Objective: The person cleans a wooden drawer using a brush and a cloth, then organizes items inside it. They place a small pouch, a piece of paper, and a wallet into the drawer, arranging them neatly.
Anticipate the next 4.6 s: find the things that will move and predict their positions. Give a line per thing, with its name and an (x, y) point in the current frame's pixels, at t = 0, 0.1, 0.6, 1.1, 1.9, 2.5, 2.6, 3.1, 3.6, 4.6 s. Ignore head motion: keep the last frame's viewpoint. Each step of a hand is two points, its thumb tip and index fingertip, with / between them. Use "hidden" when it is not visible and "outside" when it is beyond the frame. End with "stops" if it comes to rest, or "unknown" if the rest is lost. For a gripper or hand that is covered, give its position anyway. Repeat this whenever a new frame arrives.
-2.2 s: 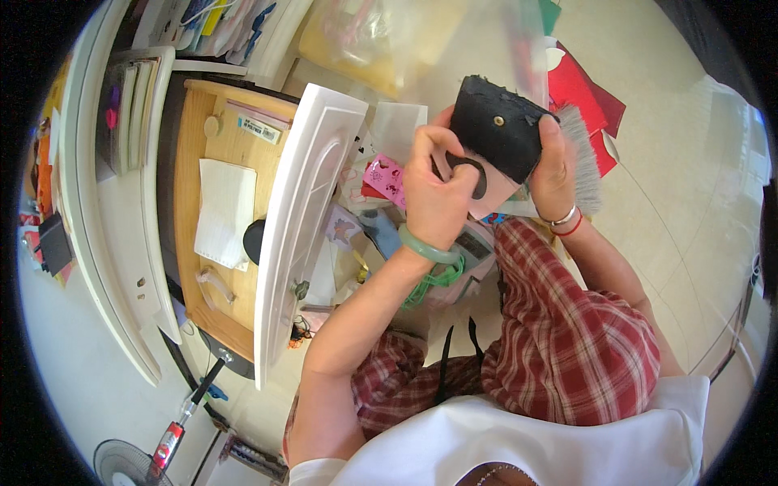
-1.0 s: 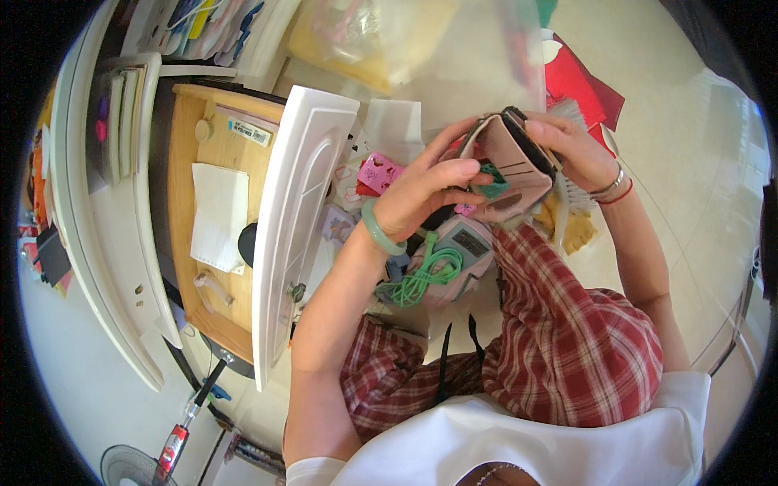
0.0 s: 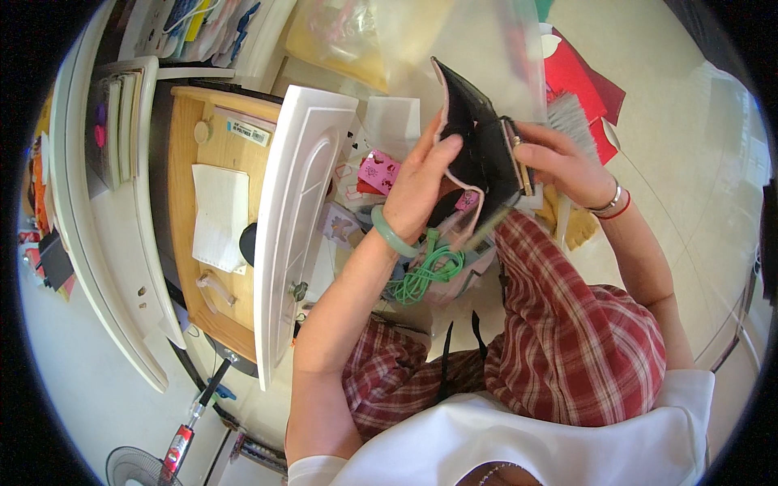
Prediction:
black wallet with pink lining: (486, 152) (490, 151) (479, 151) (463, 147) (456, 146) (456, 151) (457, 150) (452, 151) (453, 137) (455, 120)
left hand: (454, 141)/(455, 110) (448, 152)/(458, 113) (433, 139)/(436, 101) (432, 141)/(427, 116) (446, 138)/(434, 112) (449, 127)/(438, 104) (457, 126)/(436, 101) (445, 134)/(429, 103) (469, 147)/(419, 91) (441, 139)/(428, 87)
right hand: (519, 140)/(497, 130) (538, 130)/(508, 131) (529, 130)/(513, 105) (473, 150)/(463, 120) (455, 137)/(445, 121) (535, 97)/(531, 119) (508, 115)/(508, 131) (476, 147)/(478, 136) (479, 135)/(464, 103) (506, 104)/(485, 77)

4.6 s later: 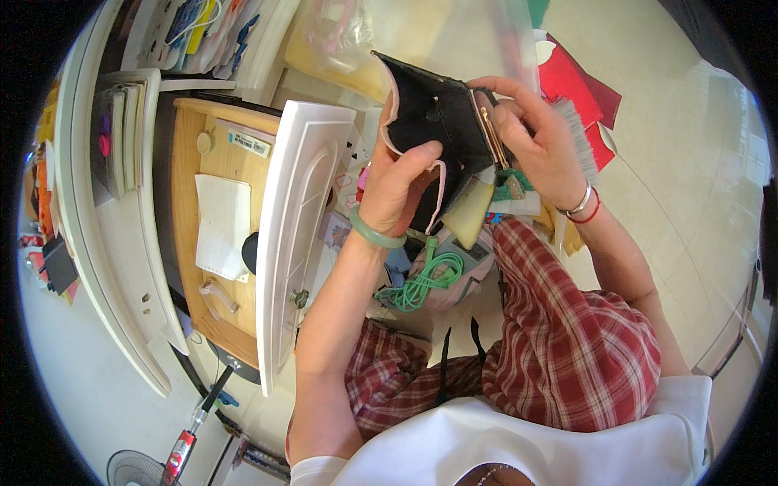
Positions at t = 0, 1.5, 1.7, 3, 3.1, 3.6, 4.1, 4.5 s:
black wallet with pink lining: (450, 131) (486, 133) (495, 154) (456, 145) (455, 148) (442, 173) (458, 175) (430, 171)
left hand: (436, 149)/(424, 99) (486, 161)/(437, 102) (477, 158)/(455, 116) (442, 212)/(480, 181) (435, 206)/(465, 174) (414, 212)/(431, 193) (424, 212)/(438, 196) (426, 211)/(437, 199)
right hand: (500, 114)/(478, 88) (488, 132)/(492, 134) (493, 145)/(498, 139) (466, 169)/(469, 161) (468, 169)/(473, 163) (461, 185)/(451, 140) (483, 178)/(472, 155) (459, 177)/(460, 174)

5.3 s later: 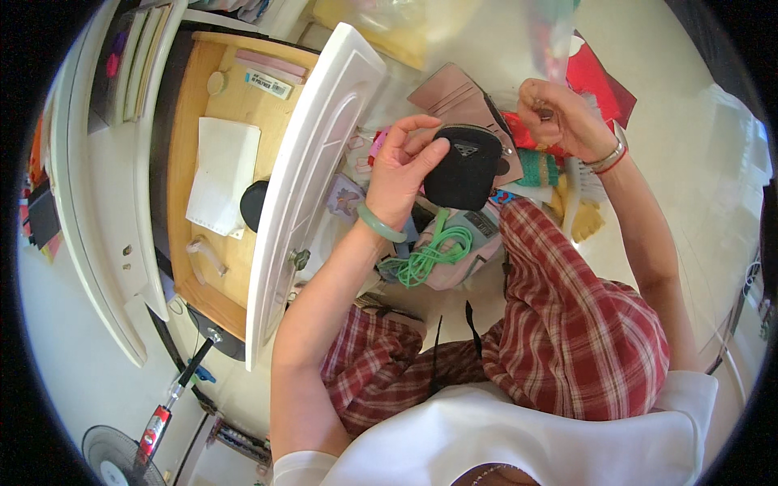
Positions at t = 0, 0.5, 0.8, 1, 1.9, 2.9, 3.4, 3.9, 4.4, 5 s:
black wallet with pink lining: (462, 107) (462, 107) (462, 107) (462, 107) (462, 107) (462, 107) (488, 94) (472, 111) (465, 107) (472, 107)
black zippered pouch with metal clip: (462, 165) (467, 140) (487, 150) (483, 138) (484, 148) (462, 163) stops
left hand: (445, 147)/(434, 120) (470, 152)/(441, 118) (460, 143)/(453, 132) (459, 134)/(453, 121) (471, 130)/(468, 121) (443, 157)/(443, 154) (477, 138)/(430, 101) (451, 99)/(443, 87) (494, 118)/(457, 78) (496, 135)/(454, 71)
right hand: (527, 96)/(527, 111) (493, 131)/(486, 115) (513, 148)/(502, 131) (528, 170)/(512, 157) (500, 139)/(494, 128) (523, 129)/(532, 120) (500, 145)/(501, 139) (527, 119)/(523, 95) (520, 121)/(515, 107) (509, 92)/(493, 67)

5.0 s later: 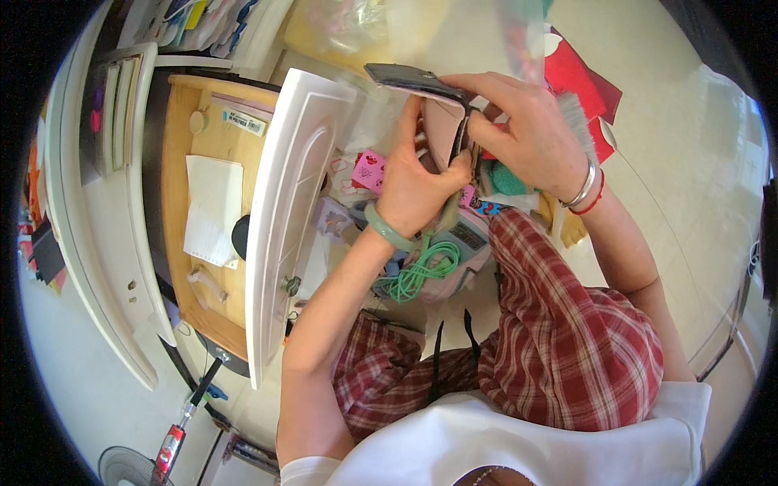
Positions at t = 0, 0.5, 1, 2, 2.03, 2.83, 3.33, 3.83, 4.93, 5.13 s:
black wallet with pink lining: (444, 124) (464, 125) (464, 119) (467, 125) (463, 125) outside outside stops
black zippered pouch with metal clip: (435, 185) (435, 185) (435, 185) (435, 185) (435, 185) (435, 185) (435, 185) (424, 181) (323, 324) (243, 420)
left hand: (469, 151)/(424, 89) (408, 121)/(413, 90) (401, 122)/(411, 93) (501, 147)/(447, 79) (506, 144)/(448, 77) (430, 103)/(441, 95) (384, 152)/(367, 136) (436, 196)/(408, 153) (399, 269)/(399, 202) (297, 278)/(354, 212)
right hand: (477, 108)/(459, 83) (521, 80)/(502, 68) (529, 78)/(504, 64) (499, 106)/(489, 89) (496, 108)/(486, 90) unknown

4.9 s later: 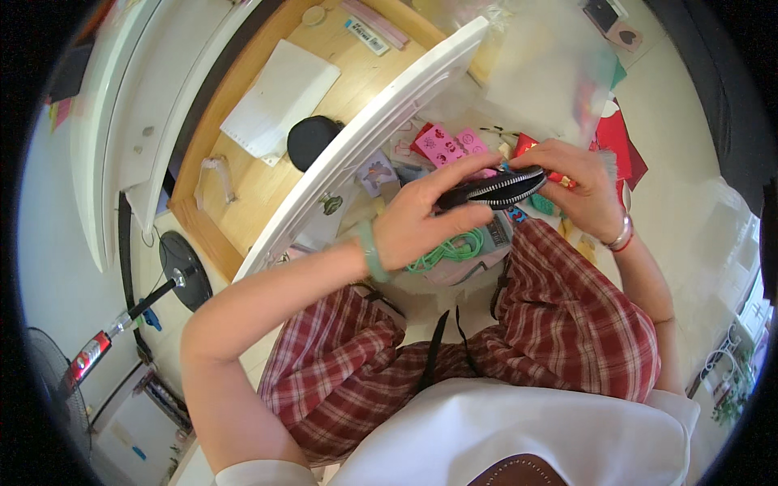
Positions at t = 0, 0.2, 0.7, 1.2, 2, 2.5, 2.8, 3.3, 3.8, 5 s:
black zippered pouch with metal clip: (492, 190) (445, 214) (289, 234) (215, 243) (200, 230) (215, 238) (212, 244) (195, 245) (185, 225) (171, 196)
left hand: (487, 208)/(496, 159) (452, 152)/(473, 142) (295, 205)/(346, 145) (229, 187)/(264, 157) (215, 182)/(239, 167) (225, 187)/(254, 165) (222, 184)/(252, 177) (199, 178)/(229, 181) (230, 204)/(214, 133) (197, 175)/(185, 140)
right hand: (537, 185)/(517, 160) (496, 153)/(464, 137) (298, 148)/(293, 136) (205, 169)/(221, 159) (204, 169)/(218, 155) (229, 168)/(230, 155) (230, 174)/(233, 160) (208, 188)/(222, 177) (183, 167)/(194, 157) (191, 133)/(205, 127)

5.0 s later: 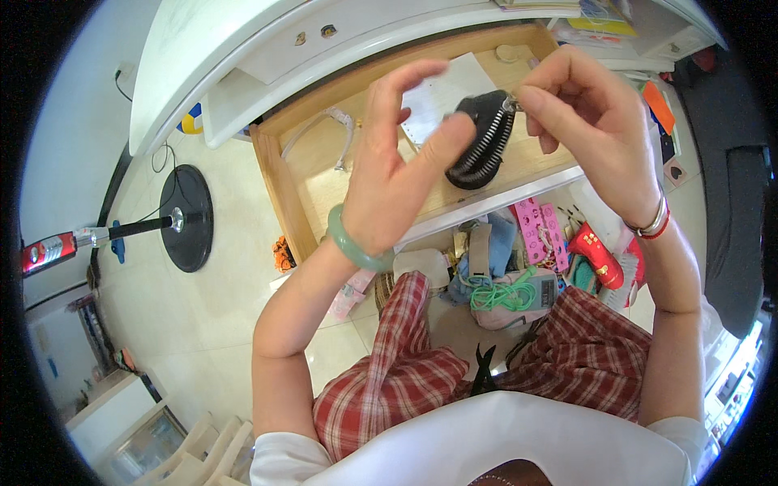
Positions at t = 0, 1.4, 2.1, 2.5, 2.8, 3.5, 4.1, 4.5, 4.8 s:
black zippered pouch with metal clip: (480, 131) (472, 142) (350, 177) (350, 215) (354, 220) stops
round black case: (472, 174) (472, 174) (472, 174) (464, 167) (435, 180) (416, 191) stops
white sheet of notebook paper: (447, 92) (447, 92) (447, 92) (447, 92) (447, 92) (428, 105) (629, 129) (634, 115) outside
left hand: (472, 130)/(453, 85) (416, 121)/(412, 105) (339, 174)/(339, 166) (341, 214)/(326, 200) (402, 154)/(401, 149) (385, 107)/(369, 73) (426, 134)/(433, 125) (456, 163)/(460, 147) (442, 120)/(433, 88)
right hand: (525, 100)/(526, 105) (505, 141)/(515, 121) (491, 136)/(503, 129) (490, 159)/(495, 143) (462, 164)/(465, 153) (486, 99)/(480, 94) (647, 106)/(647, 101) (655, 106)/(654, 101) unknown

